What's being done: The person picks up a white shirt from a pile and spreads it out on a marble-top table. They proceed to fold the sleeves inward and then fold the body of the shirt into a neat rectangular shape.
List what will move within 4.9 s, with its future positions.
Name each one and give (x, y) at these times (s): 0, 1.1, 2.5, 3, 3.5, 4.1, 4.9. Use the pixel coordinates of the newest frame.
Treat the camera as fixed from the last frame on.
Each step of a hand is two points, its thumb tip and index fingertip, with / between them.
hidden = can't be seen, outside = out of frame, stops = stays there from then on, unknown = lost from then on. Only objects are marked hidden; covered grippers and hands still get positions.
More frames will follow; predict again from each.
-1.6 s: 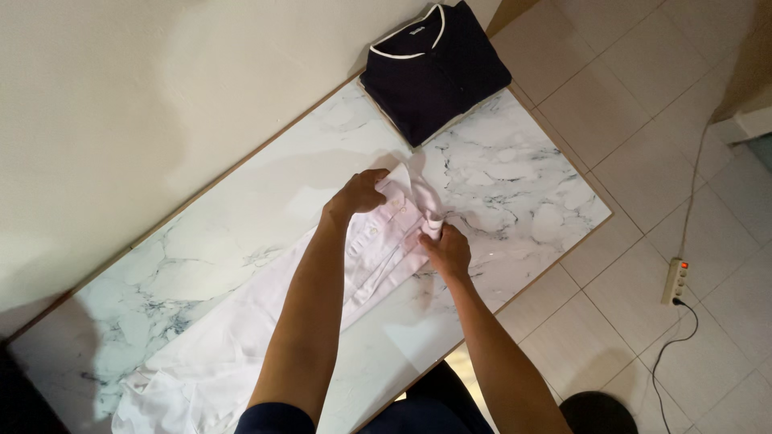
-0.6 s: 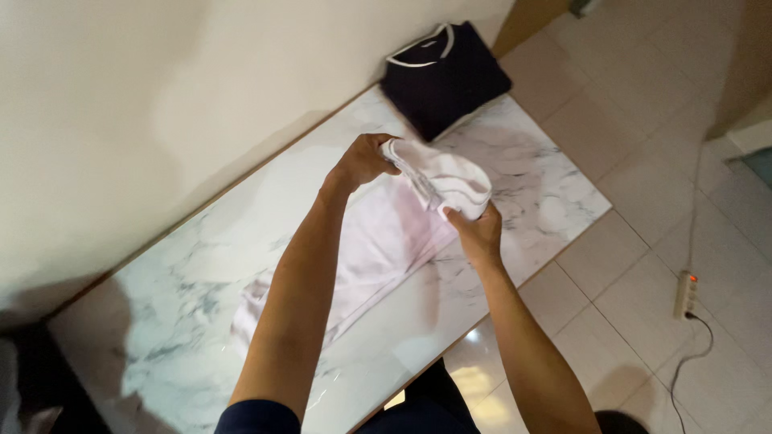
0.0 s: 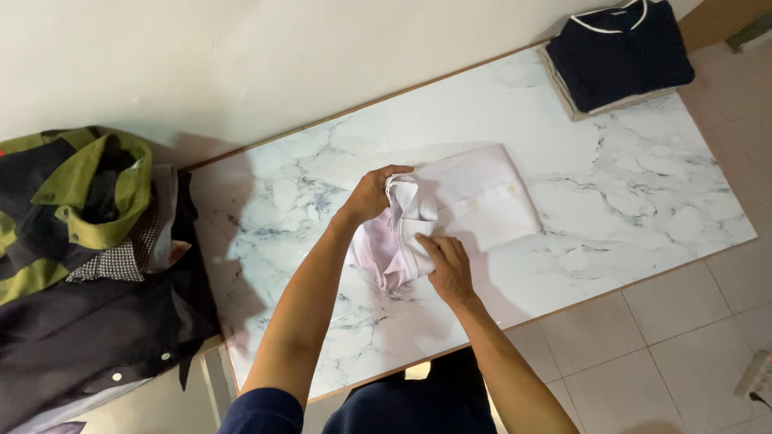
white collared shirt: (444, 215) (428, 208) (416, 200) (419, 203) (424, 204) (427, 210) (430, 208)
left hand: (399, 200)/(410, 174) (375, 211)/(373, 182) (363, 220)/(358, 213) (390, 206)/(366, 187) (392, 204)/(366, 186) (396, 195)/(398, 190) (390, 183)/(378, 178)
right hand: (437, 256)/(419, 236) (400, 270)/(395, 258) (394, 210)/(395, 190) (447, 172)/(458, 147) (454, 177)/(456, 151) (444, 182)/(440, 170) (436, 164)/(437, 154)

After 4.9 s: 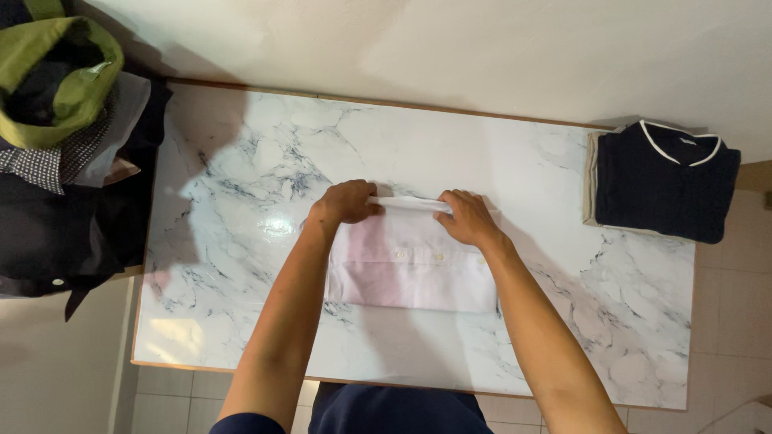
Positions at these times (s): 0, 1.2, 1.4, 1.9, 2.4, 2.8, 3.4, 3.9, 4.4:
white collared shirt: (410, 256) (415, 259) (405, 261) (414, 264) (425, 255) (433, 252) (423, 268) (467, 216) (454, 235)
left hand: (381, 213)/(372, 198) (394, 250)/(379, 217) (463, 242)/(448, 235) (509, 232)/(493, 232) (398, 218)/(386, 222) (403, 229)/(423, 203) (440, 244)/(440, 207) (438, 205)/(450, 174) (388, 274)/(396, 264)
right hand: (436, 214)/(442, 202) (469, 282)/(499, 257) (479, 286)/(510, 271) (494, 291)/(505, 283) (396, 289)/(411, 274) (407, 272)/(422, 255) (445, 284)/(471, 262) (482, 251)/(502, 227) (462, 297)/(458, 281)

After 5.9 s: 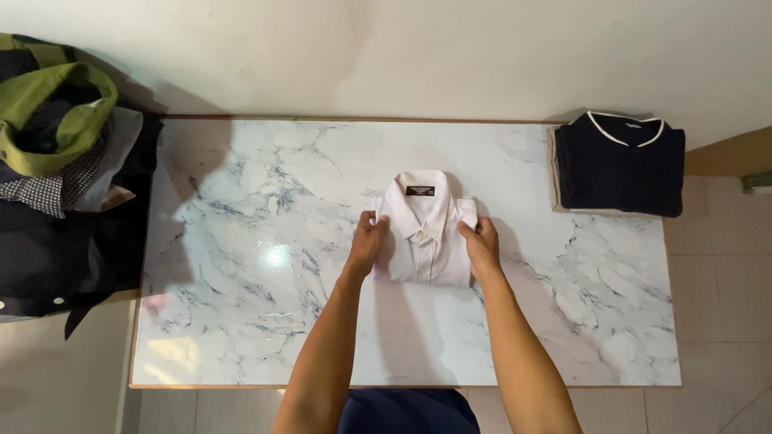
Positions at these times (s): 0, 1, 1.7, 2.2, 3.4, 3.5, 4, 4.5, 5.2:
left hand: (385, 215)/(385, 218) (384, 245)/(372, 244) (382, 245)/(374, 242) (382, 219)/(372, 225) (399, 195)/(399, 197) (399, 195)/(400, 199) (389, 189)/(396, 191) (388, 190)/(386, 185) (404, 203)/(394, 198)
right hand: (458, 222)/(466, 219) (455, 237)/(469, 236) (460, 248)/(468, 244) (466, 223)/(469, 226) (453, 198)/(445, 198) (452, 199)/(444, 200) (455, 196)/(449, 191) (456, 207)/(454, 190) (449, 199)/(444, 187)

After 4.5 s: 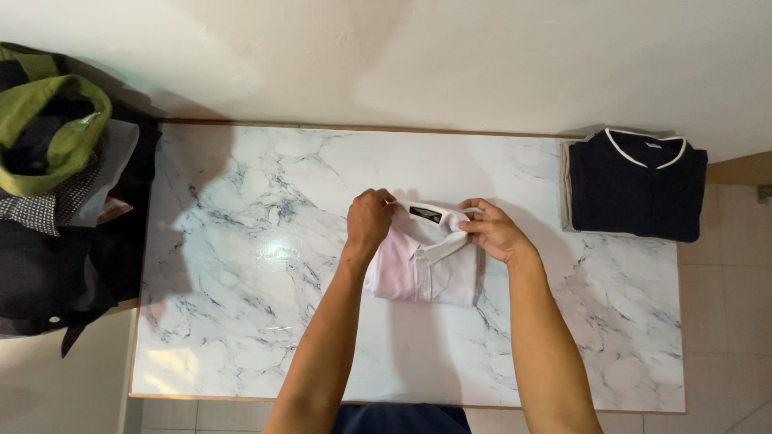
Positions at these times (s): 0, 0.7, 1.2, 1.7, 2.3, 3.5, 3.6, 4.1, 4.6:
left hand: (392, 206)/(390, 201) (408, 218)/(399, 213) (396, 207)/(397, 190) (425, 223)/(430, 204) (439, 217)/(443, 211) (382, 248)/(371, 243) (378, 246)/(370, 245) (382, 276)/(374, 277) (383, 282)/(377, 284)
right hand: (463, 226)/(462, 207) (457, 217)/(451, 204) (456, 216)/(465, 201) (466, 219)/(458, 216) (469, 229)/(466, 211) (467, 239)/(480, 243) (470, 239)/(482, 243) (465, 278)/(474, 281) (460, 293)/(472, 293)

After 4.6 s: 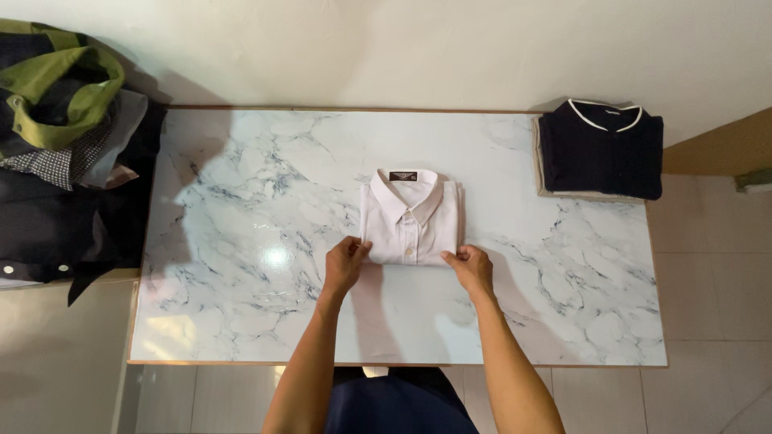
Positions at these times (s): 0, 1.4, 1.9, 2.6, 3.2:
left hand: (370, 240)/(365, 246) (369, 252)/(360, 241) (375, 244)/(367, 242) (373, 209)/(368, 216) (385, 213)/(366, 223)
right hand: (443, 252)/(456, 254) (450, 258)/(456, 252) (454, 243)/(459, 239) (453, 212)/(456, 216) (436, 209)/(458, 213)

